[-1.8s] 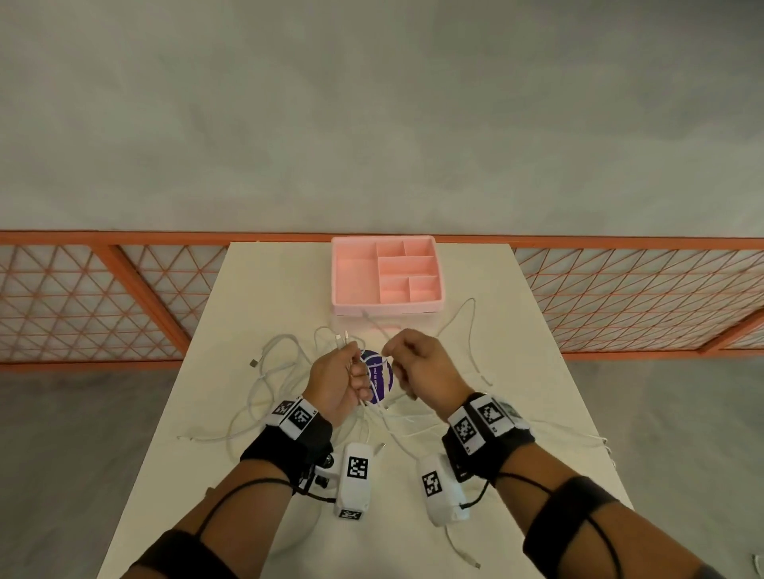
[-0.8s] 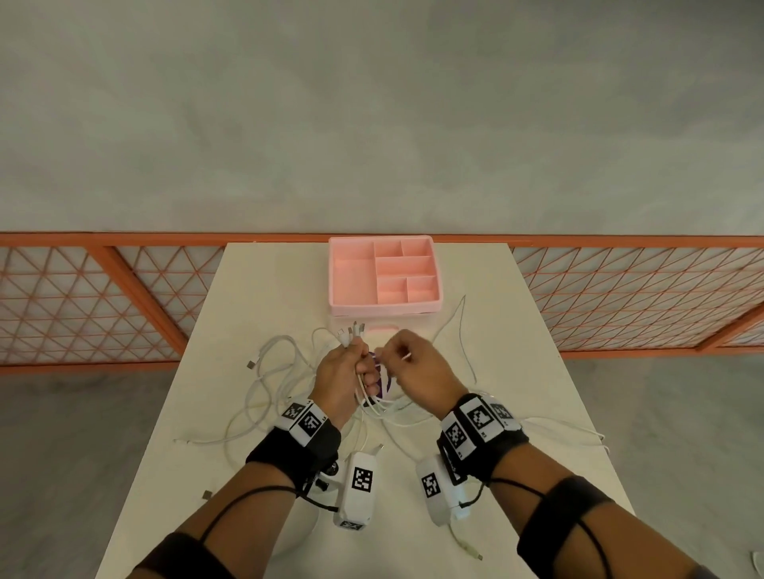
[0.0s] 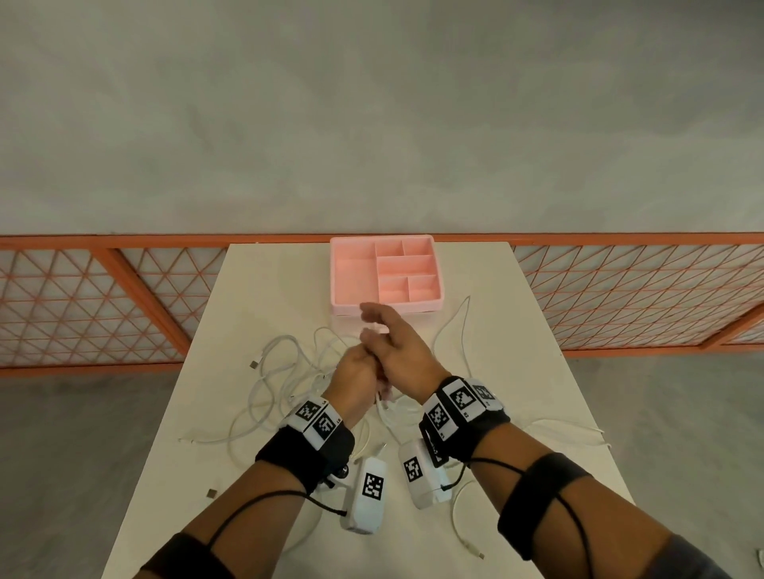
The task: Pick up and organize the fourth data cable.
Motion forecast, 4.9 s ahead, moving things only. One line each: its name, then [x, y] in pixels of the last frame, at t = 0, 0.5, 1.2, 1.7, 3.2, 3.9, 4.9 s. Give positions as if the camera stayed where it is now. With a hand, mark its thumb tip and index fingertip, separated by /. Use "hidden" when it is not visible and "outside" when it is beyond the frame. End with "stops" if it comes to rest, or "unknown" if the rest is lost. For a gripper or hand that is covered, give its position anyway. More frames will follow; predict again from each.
bundle of white data cables: [380, 392] [350, 359] [390, 382] [371, 417] [304, 391] [299, 387] [329, 334]
thin white data cable: hidden hidden hidden hidden hidden [354, 417] [405, 296]
left hand: [381, 352]/[393, 367] [275, 287]/[286, 304] [315, 321]/[316, 342] [304, 329]/[308, 348] [304, 392]/[317, 408] [301, 385]/[314, 403] [328, 332]/[341, 339]
right hand: [367, 330]/[360, 311] [438, 381]/[463, 400] [668, 325]/[682, 357] [530, 442]/[556, 420] [416, 425]/[416, 436] [359, 431]/[354, 428] [409, 287]/[410, 268]

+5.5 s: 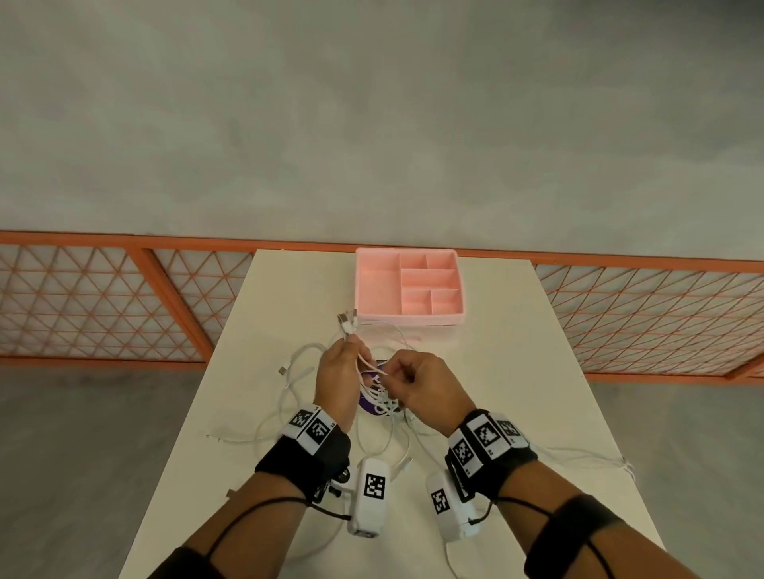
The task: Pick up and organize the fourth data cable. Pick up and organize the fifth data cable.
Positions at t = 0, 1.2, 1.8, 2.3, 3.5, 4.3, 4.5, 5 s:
bundle of white data cables: [362, 364] [386, 332] [389, 348] [361, 363] [387, 360] [385, 352] [381, 352] [396, 353]
thin white data cable: [382, 371] [462, 307] [416, 356] [495, 295] [422, 346] [443, 340] [438, 352] [441, 346]
left hand: [352, 339]/[364, 356] [400, 334]/[399, 338] [402, 362]/[398, 362] [379, 370]/[371, 377] [405, 381]/[396, 376] [397, 366]/[394, 363] [401, 371]/[395, 359] [410, 366]/[406, 368]
right hand: [384, 380]/[386, 384] [457, 284]/[453, 275] [407, 358]/[410, 363] [507, 256]/[503, 257] [424, 332]/[423, 342] [458, 335]/[450, 340] [452, 342]/[447, 352] [450, 345]/[444, 344]

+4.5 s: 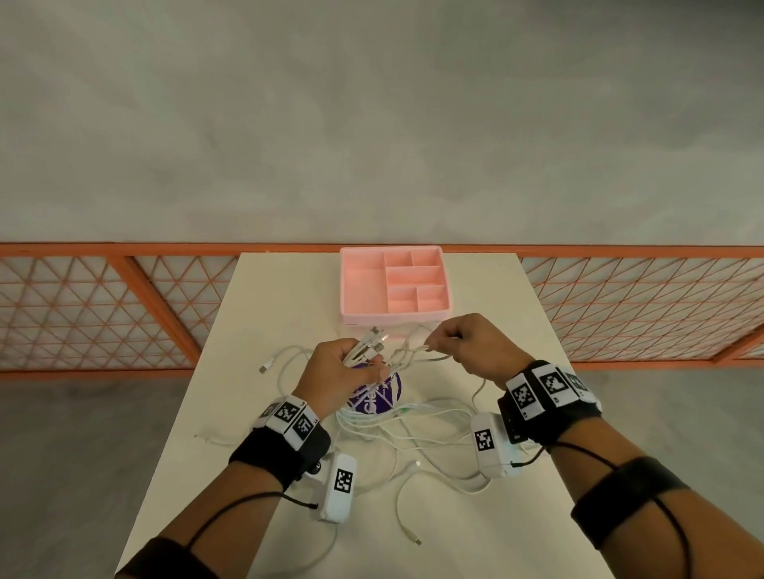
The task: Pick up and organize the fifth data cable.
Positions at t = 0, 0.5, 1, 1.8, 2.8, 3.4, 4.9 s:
bundle of white data cables: [365, 352] [381, 353] [347, 338] [329, 339] [363, 355] [371, 345] [310, 353]
thin white data cable: [423, 350] [425, 344] [427, 366] [454, 348] [446, 343] [405, 340] [470, 346]
left hand: [386, 370]/[380, 359] [395, 365]/[391, 367] [360, 339]/[366, 349] [343, 352]/[345, 345] [388, 377]/[368, 355] [397, 363]/[381, 355] [323, 354]/[319, 366]
right hand: [435, 339]/[431, 349] [434, 342]/[428, 341] [433, 375]/[441, 377] [482, 337]/[493, 338] [463, 333]/[454, 340] [399, 360]/[397, 351] [497, 336]/[493, 340]

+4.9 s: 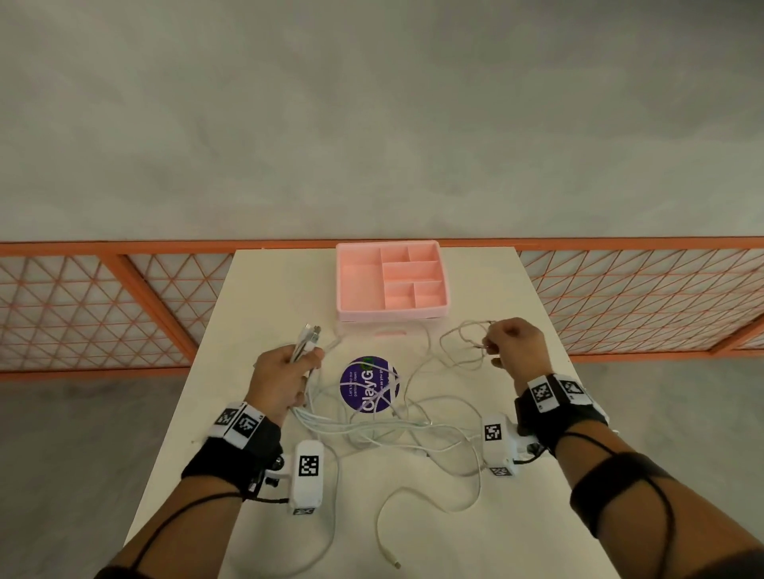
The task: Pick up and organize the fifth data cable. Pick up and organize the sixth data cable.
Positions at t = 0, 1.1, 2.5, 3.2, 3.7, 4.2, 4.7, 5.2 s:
bundle of white data cables: [306, 352] [386, 343] [349, 309] [363, 320] [284, 323] [322, 321] [388, 292] [312, 340]
thin white data cable: [468, 343] [423, 302] [415, 284] [433, 295] [458, 333] [479, 254] [456, 279] [491, 252]
left hand: [319, 353]/[315, 365] [413, 362]/[396, 356] [367, 309]/[366, 319] [380, 328]/[379, 335] [304, 318]/[306, 326] [337, 317]/[342, 324] [421, 286]/[412, 307] [328, 341]/[314, 357]
right hand: [496, 332]/[491, 336] [434, 302]/[434, 306] [383, 403]/[381, 406] [403, 321]/[400, 326] [514, 344]/[512, 363] [587, 190]/[549, 217] [424, 295]/[432, 287] [639, 178]/[633, 179]

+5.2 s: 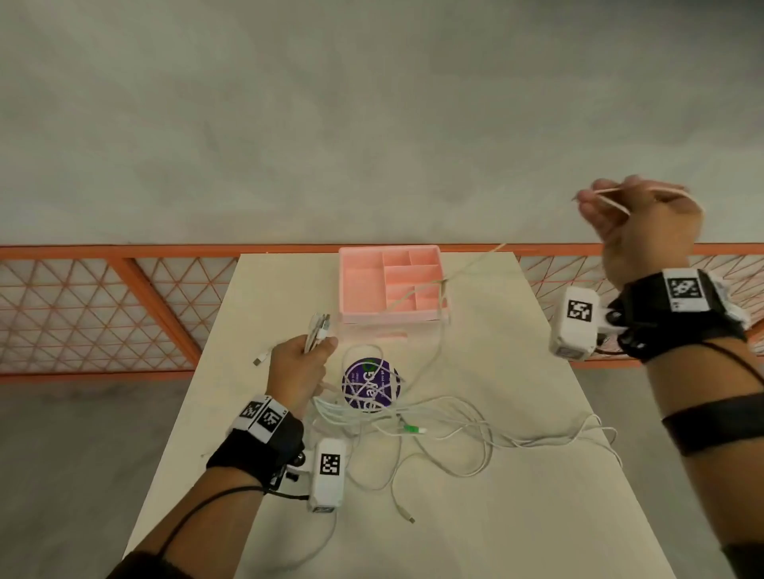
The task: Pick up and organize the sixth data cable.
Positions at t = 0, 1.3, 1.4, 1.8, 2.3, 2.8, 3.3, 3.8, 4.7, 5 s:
bundle of white data cables: [316, 339] [322, 349] [329, 358] [320, 332] [381, 316] [381, 322] [380, 328] [349, 335] [325, 341] [321, 323]
thin white data cable: [489, 253] [435, 337] [428, 339] [433, 298] [415, 329] [413, 345] [417, 361] [451, 350] [517, 358] [490, 340]
left hand: [331, 340]/[318, 355] [338, 358]/[328, 364] [343, 367]/[332, 375] [340, 335]/[335, 344] [400, 326]/[397, 321] [399, 332]/[399, 322] [395, 335]/[394, 332] [358, 336]/[357, 358] [338, 340]/[337, 358] [339, 318]/[335, 333]
right hand: [630, 183]/[624, 184] [433, 331]/[432, 329] [433, 320]/[433, 323] [432, 302]/[430, 281] [418, 334]/[408, 329] [408, 326]/[405, 329] [408, 341]/[407, 346] [460, 322]/[444, 318] [604, 341]/[586, 327] [512, 309]/[523, 317]

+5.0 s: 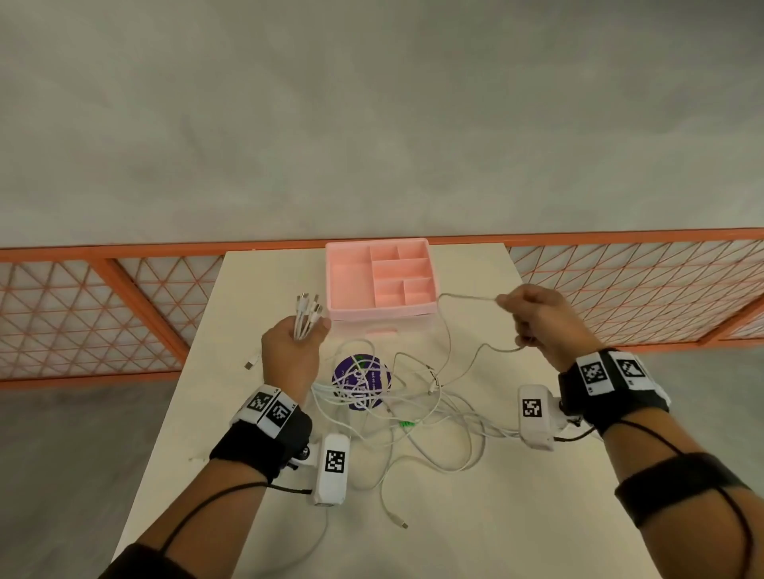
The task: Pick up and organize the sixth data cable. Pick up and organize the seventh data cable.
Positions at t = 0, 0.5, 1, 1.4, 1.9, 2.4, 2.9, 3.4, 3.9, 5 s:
bundle of white data cables: [306, 322] [379, 321] [370, 314] [342, 303] [312, 262] [346, 286] [384, 296] [385, 368] [403, 329] [380, 317]
thin white data cable: [477, 334] [462, 307] [475, 346] [422, 303] hidden hidden hidden hidden hidden hidden
left hand: [324, 317]/[320, 332] [391, 330]/[394, 340] [385, 319]/[388, 332] [356, 302]/[363, 313] [321, 253]/[336, 282] [176, 204]/[204, 228] [199, 245]/[221, 265] [343, 304]/[353, 323] [409, 332]/[402, 361] [366, 306]/[366, 335]
right hand: [500, 302]/[511, 310] [505, 230]/[501, 236] [494, 303]/[502, 267] [433, 284]/[422, 309] [491, 268]/[517, 256] [487, 291]/[502, 295] [579, 252]/[579, 278] [461, 344]/[485, 354] [399, 349]/[422, 346] [587, 319]/[601, 326]

